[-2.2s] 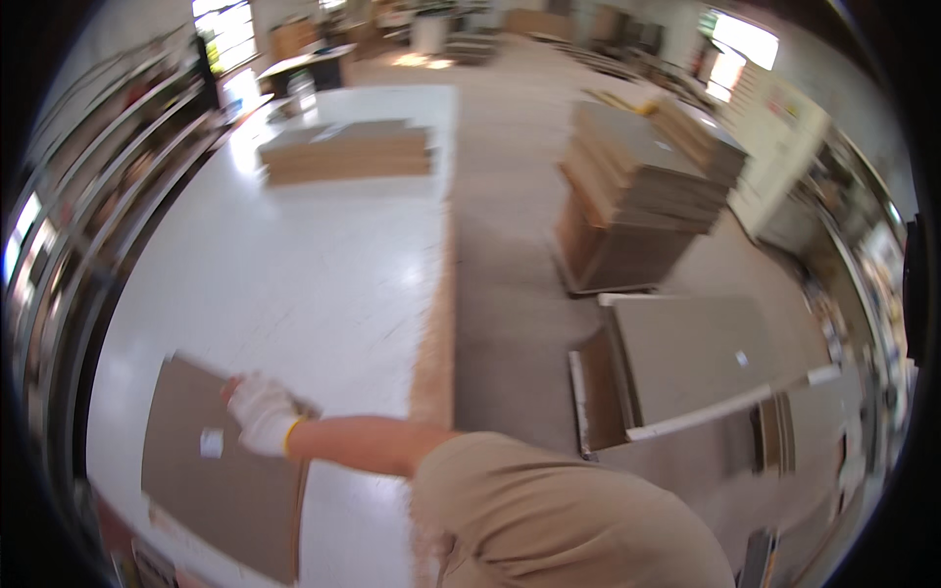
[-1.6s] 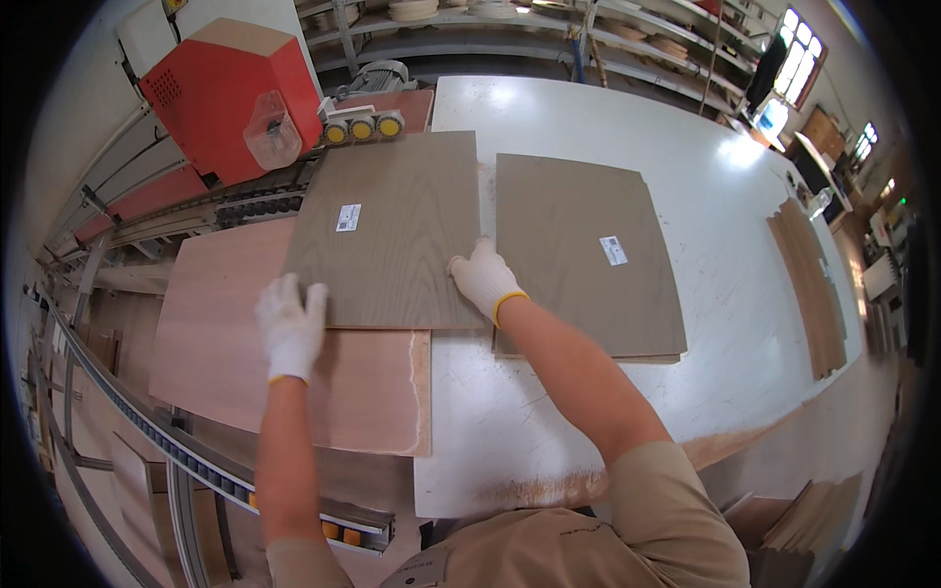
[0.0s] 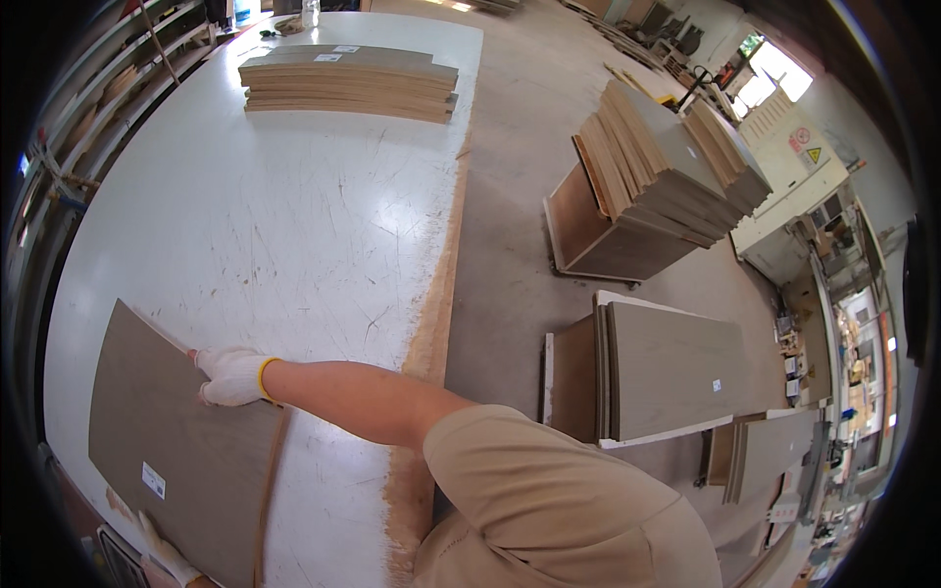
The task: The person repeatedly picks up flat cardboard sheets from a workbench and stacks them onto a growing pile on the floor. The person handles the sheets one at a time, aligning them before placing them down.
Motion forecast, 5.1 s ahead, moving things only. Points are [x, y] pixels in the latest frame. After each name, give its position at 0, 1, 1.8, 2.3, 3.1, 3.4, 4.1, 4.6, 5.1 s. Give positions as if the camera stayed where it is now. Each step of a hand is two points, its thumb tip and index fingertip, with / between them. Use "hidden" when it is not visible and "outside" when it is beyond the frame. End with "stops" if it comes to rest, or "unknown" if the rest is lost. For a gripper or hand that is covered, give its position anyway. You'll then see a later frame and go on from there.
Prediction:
grey-brown panel with white label: hidden hidden hidden hidden outside [158, 555] [169, 513] [265, 524] [321, 545]
small stack of grey-brown panels: [184, 448] [165, 529] [165, 529] [165, 529] [165, 529] [171, 513] [187, 480] [277, 498] [315, 516]
right hand: [208, 400]/[199, 350] [236, 336]/[222, 317] [193, 570]/[173, 564] [168, 549]/[168, 538] [174, 479]/[177, 446] [194, 392]/[202, 355] [207, 391]/[186, 356] [160, 364]/[144, 355] [181, 435]/[181, 417]

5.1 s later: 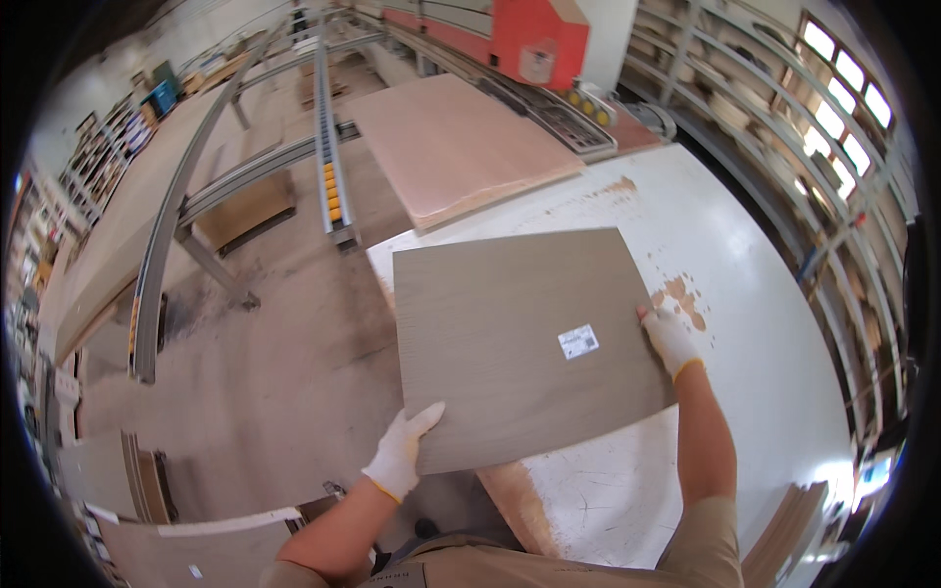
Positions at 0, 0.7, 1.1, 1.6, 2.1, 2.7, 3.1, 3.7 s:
grey-brown panel with white label: [526, 345] [390, 463] outside hidden hidden hidden hidden hidden
small stack of grey-brown panels: [526, 351] [395, 469] outside hidden hidden hidden hidden hidden
left hand: [440, 406]/[439, 398] [330, 552]/[335, 530] unknown
right hand: [641, 309]/[646, 316] [513, 368]/[501, 362] [313, 472]/[310, 459] outside unknown

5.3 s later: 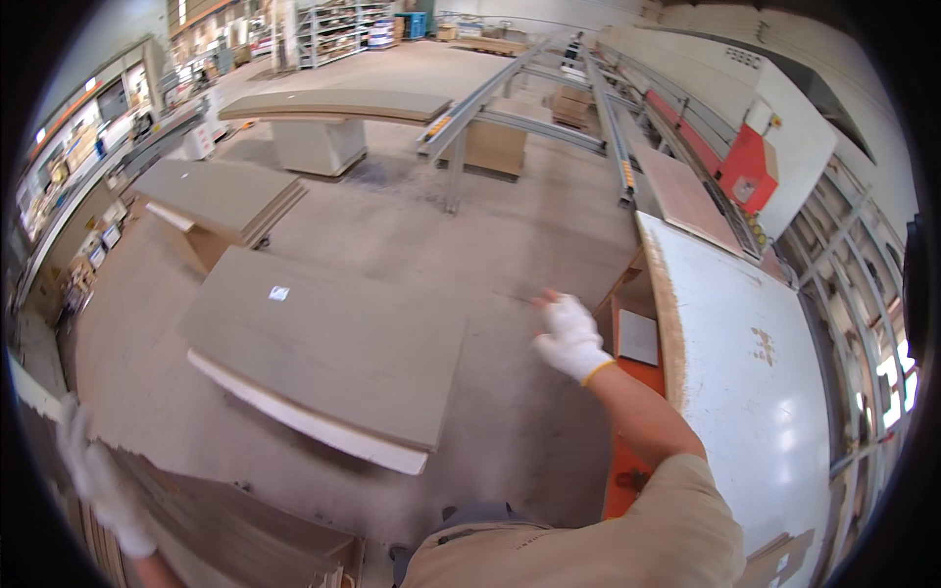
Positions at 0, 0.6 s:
left hand: [90, 444]/[79, 411] [362, 393]/[340, 378]
right hand: [542, 335]/[542, 304] [678, 350]/[688, 334]

